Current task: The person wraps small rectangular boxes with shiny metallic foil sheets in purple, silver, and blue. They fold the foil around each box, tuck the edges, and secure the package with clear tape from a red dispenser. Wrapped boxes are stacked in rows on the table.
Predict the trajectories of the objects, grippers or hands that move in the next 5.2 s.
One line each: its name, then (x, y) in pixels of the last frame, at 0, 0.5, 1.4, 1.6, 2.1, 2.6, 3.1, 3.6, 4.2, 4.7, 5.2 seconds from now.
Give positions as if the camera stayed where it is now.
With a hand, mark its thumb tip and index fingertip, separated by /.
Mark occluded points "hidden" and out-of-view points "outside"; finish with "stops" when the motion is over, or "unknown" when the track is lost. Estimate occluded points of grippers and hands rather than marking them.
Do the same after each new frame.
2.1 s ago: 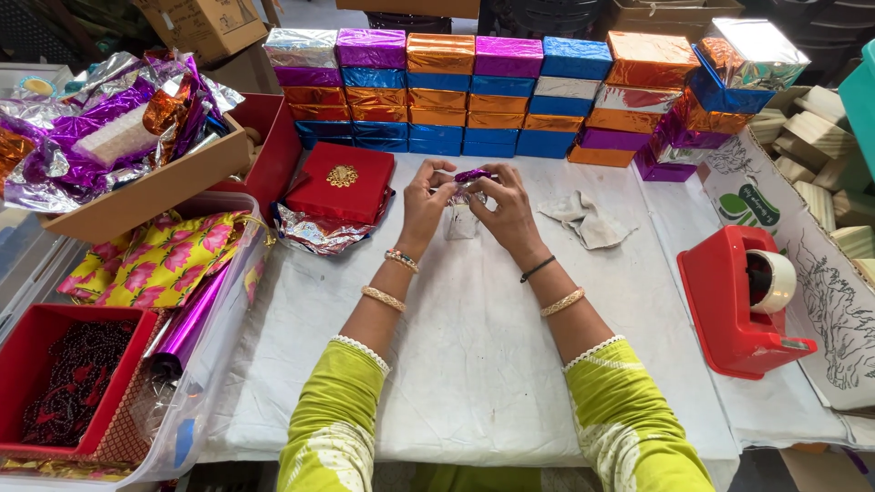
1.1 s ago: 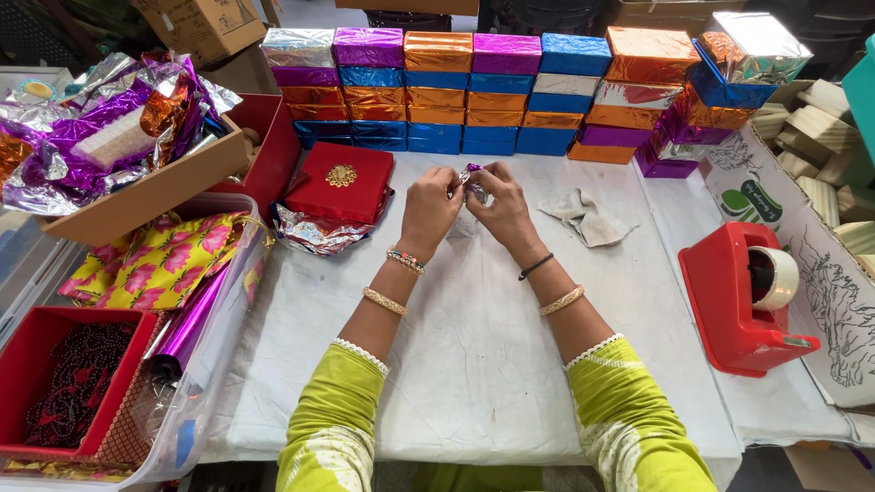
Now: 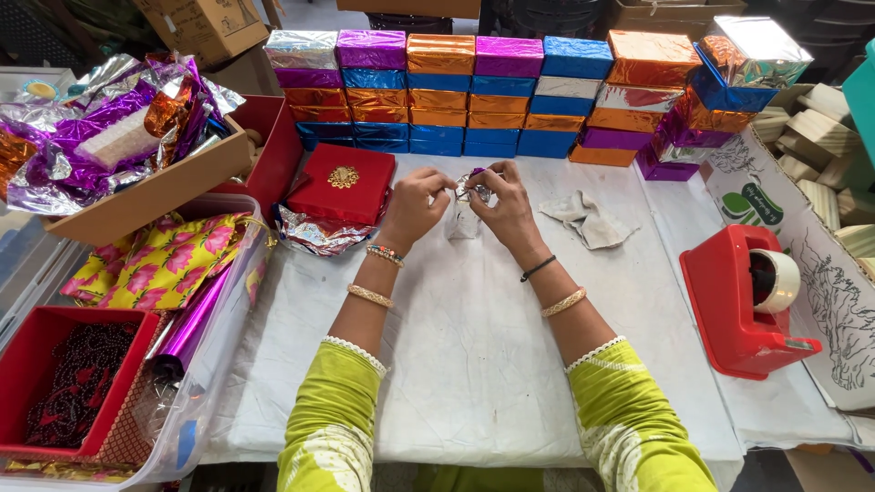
left hand: (444, 189)/(453, 184) (459, 213)/(465, 194) (461, 211)/(469, 183) (461, 211)/(470, 183) (461, 209)/(471, 182) (460, 210)/(470, 188) (450, 183)/(461, 160) (449, 163)/(454, 158) (454, 165)/(452, 164) (454, 186)/(453, 182) (456, 188)/(456, 182)
right hand: (472, 193)/(470, 184) (473, 191)/(478, 169) (482, 175)/(493, 160) (484, 167)/(493, 157) (479, 178)/(489, 161) (480, 186)/(477, 164) (466, 195)/(464, 180) (467, 198)/(461, 180) (465, 198)/(464, 181) (475, 194)/(465, 175) (470, 189)/(465, 167)

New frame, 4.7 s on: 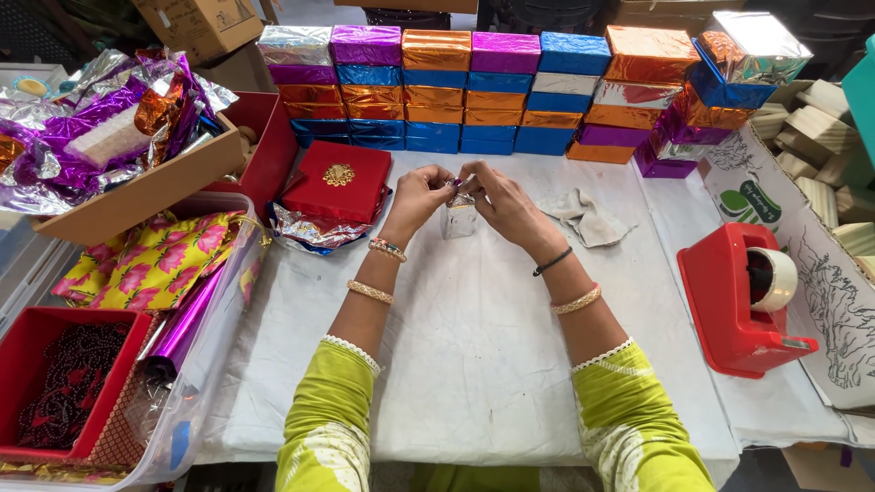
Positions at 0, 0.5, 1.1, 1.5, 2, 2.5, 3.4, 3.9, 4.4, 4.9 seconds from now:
left hand: (455, 186)/(453, 181) (456, 188)/(456, 182) (461, 192)/(458, 188) (462, 191)/(460, 187) (460, 189)/(461, 182) (465, 192)/(459, 187) (457, 203)/(462, 200) (471, 214)/(466, 190) (468, 206)/(464, 185) (463, 198)/(457, 181)
right hand: (476, 195)/(466, 175) (470, 189)/(466, 167) (475, 195)/(475, 188) (474, 196)/(475, 188) (470, 192)/(473, 185) (473, 193)/(474, 186) (465, 211)/(473, 193) (469, 202)/(476, 191) (467, 198)/(469, 182) (634, 231)/(669, 195)

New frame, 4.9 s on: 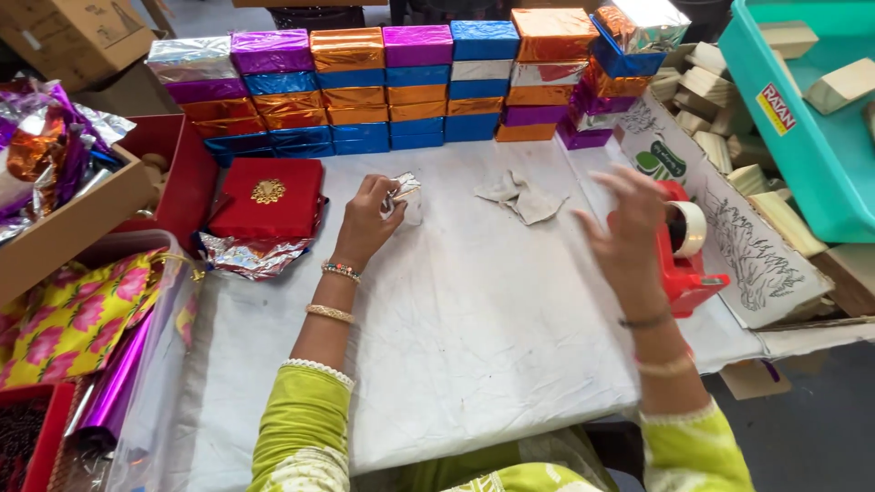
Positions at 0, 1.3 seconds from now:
red tape dispenser: (680, 250) (629, 191)
right hand: (569, 214)/(595, 176) (659, 208)/(686, 197)

